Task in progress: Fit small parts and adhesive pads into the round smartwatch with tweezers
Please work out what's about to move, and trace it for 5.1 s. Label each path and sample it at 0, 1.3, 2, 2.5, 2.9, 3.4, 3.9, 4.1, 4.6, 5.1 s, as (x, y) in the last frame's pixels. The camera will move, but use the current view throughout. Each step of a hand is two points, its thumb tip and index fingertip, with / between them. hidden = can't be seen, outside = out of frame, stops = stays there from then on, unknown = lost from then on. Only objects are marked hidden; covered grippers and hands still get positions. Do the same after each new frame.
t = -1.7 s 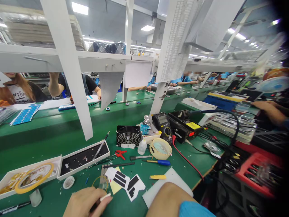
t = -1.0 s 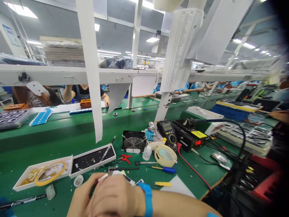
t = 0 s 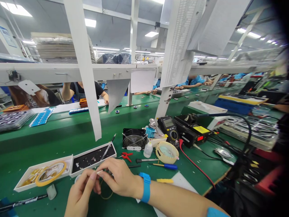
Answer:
small white adhesive strip: (99, 172) (100, 173) (100, 174) (99, 174) (100, 176) (99, 182) (98, 175) (95, 172) (108, 181) hidden
left hand: (95, 175)/(98, 184) (95, 175)/(95, 176) (95, 177)/(97, 179) (96, 179)/(95, 179) (97, 178)/(97, 178) (96, 186)/(97, 184) (95, 176)/(96, 189) (92, 168)/(90, 184) (106, 182)/(103, 190) (102, 180)/(106, 178)
right hand: (99, 174)/(98, 173) (100, 176)/(100, 176) (101, 176)/(100, 176) (103, 171)/(101, 174) (103, 172)/(101, 176) (104, 181)/(101, 183) (100, 175)/(99, 176) (101, 169)/(102, 172) (119, 159)/(120, 161) unknown

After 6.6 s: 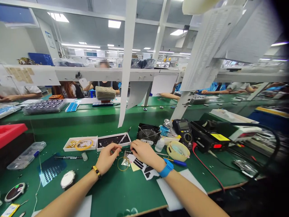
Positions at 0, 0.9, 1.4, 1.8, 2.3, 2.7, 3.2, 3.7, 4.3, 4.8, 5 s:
black tweezers: (128, 151) (128, 136) (127, 146) (129, 157) (135, 147) (132, 147) (133, 148) (133, 147) (133, 146) stops
small white adhesive strip: (118, 149) (110, 138) (115, 144) (120, 150) (127, 158) (126, 157) (127, 155) (127, 154) (125, 152) stops
left hand: (120, 149)/(122, 148) (109, 137)/(110, 136) (122, 153)/(126, 142) (126, 156)/(128, 151) (129, 155)/(125, 167) (129, 156)/(124, 166) (128, 155)/(124, 162) (127, 153)/(124, 160) (126, 152)/(124, 155) (124, 148)/(123, 151) (125, 150)/(122, 153)
right hand: (134, 150)/(132, 150) (134, 142)/(130, 137) (128, 152)/(124, 148) (128, 163)/(125, 162) (129, 156)/(127, 154) (127, 156)/(125, 155) (127, 154)/(126, 154) (128, 151)/(126, 151) (128, 150)/(127, 150) stops

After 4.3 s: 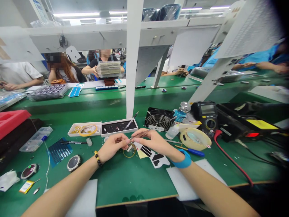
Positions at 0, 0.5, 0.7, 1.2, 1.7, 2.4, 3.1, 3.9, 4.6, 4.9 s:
round silver smartwatch: (74, 163) (74, 163) (74, 163) (74, 163) (74, 163) (71, 165) (73, 164) (115, 130) (122, 137) (129, 143)
black tweezers: (140, 135) (141, 132) (140, 134) (140, 132) (141, 129) (136, 134) (138, 132) (133, 146) (135, 155) (135, 155)
left hand: (132, 141)/(129, 143) (129, 137)/(128, 139) (130, 139)/(127, 141) (129, 138)/(128, 140) (123, 131)/(123, 130) (68, 176)/(77, 153) (74, 171)/(82, 151) (117, 136)/(120, 119) (122, 143)/(126, 125) (126, 148)/(133, 132)
right hand: (134, 139)/(132, 138) (134, 136)/(133, 139) (134, 137)/(133, 139) (134, 136)/(133, 138) (136, 134)/(135, 136) (130, 144)/(130, 143) (133, 138)/(130, 138) (131, 148)/(127, 147) (134, 139)/(131, 140) (135, 146)/(134, 144)

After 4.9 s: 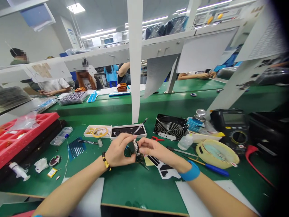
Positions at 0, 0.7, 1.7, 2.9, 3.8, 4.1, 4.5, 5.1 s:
round silver smartwatch: (135, 148) (137, 142) (137, 143) (127, 145) (125, 176) (124, 175) (130, 170) (133, 172)
yellow sticker sheet: (149, 161) (149, 161) (149, 161) (149, 161) (149, 161) (152, 174) hidden hidden
left hand: (132, 153)/(138, 137) (133, 150)/(133, 132) (134, 149)/(137, 135) (128, 154)/(134, 141) (124, 184)/(130, 172) (120, 181)/(130, 170) (127, 178)/(136, 166) (130, 183)/(138, 168)
right hand: (139, 150)/(140, 149) (141, 144)/(141, 142) (140, 146)/(139, 141) (141, 143)/(141, 144) (158, 177)/(151, 168) (167, 199)/(154, 191) (135, 182)/(140, 175) (141, 181)/(144, 179)

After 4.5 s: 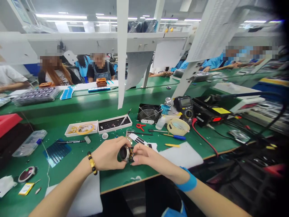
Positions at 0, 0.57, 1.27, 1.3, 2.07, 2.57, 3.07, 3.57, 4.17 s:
round silver smartwatch: (126, 153) (129, 154) (132, 150) (132, 151) (130, 152) (122, 162) (121, 157) stops
clear pen with black grip: (125, 118) (125, 118) (125, 118) (125, 118) (125, 118) (125, 118) (125, 118) (123, 119) (166, 172)
left hand: (123, 161)/(130, 149) (127, 164)/(132, 149) (131, 158)/(135, 143) (131, 158)/(135, 143) (128, 160)/(133, 144) (120, 171)/(126, 156) (122, 168)/(123, 151) (124, 168)/(125, 151) (153, 195)/(151, 162)
right hand: (133, 160)/(134, 155) (136, 158)/(138, 157) (140, 154)/(137, 150) (140, 154)/(137, 150) (138, 156)/(137, 152) (137, 150)/(135, 147) (140, 128)/(137, 127) (127, 116)/(126, 116) (154, 161)/(150, 154)

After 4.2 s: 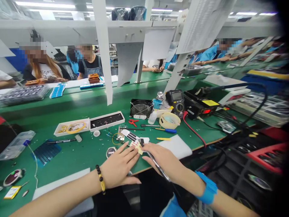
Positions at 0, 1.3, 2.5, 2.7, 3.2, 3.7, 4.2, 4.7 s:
clear pen with black grip: (156, 165) (154, 160) (157, 176) (162, 176) (163, 170) (166, 155) (165, 149) (170, 151)
yellow sticker sheet: (137, 148) (132, 155) stops
left hand: (142, 187)/(142, 156) (135, 180)/(140, 166) (141, 188)/(142, 171) (141, 187)/(142, 170) stops
right hand: (144, 155)/(140, 149) (132, 147)/(130, 144) (135, 167)/(127, 159) (138, 163)/(130, 157) (132, 154)/(132, 152) (135, 142)/(137, 139) (128, 145)/(134, 153) (129, 145)/(134, 151)

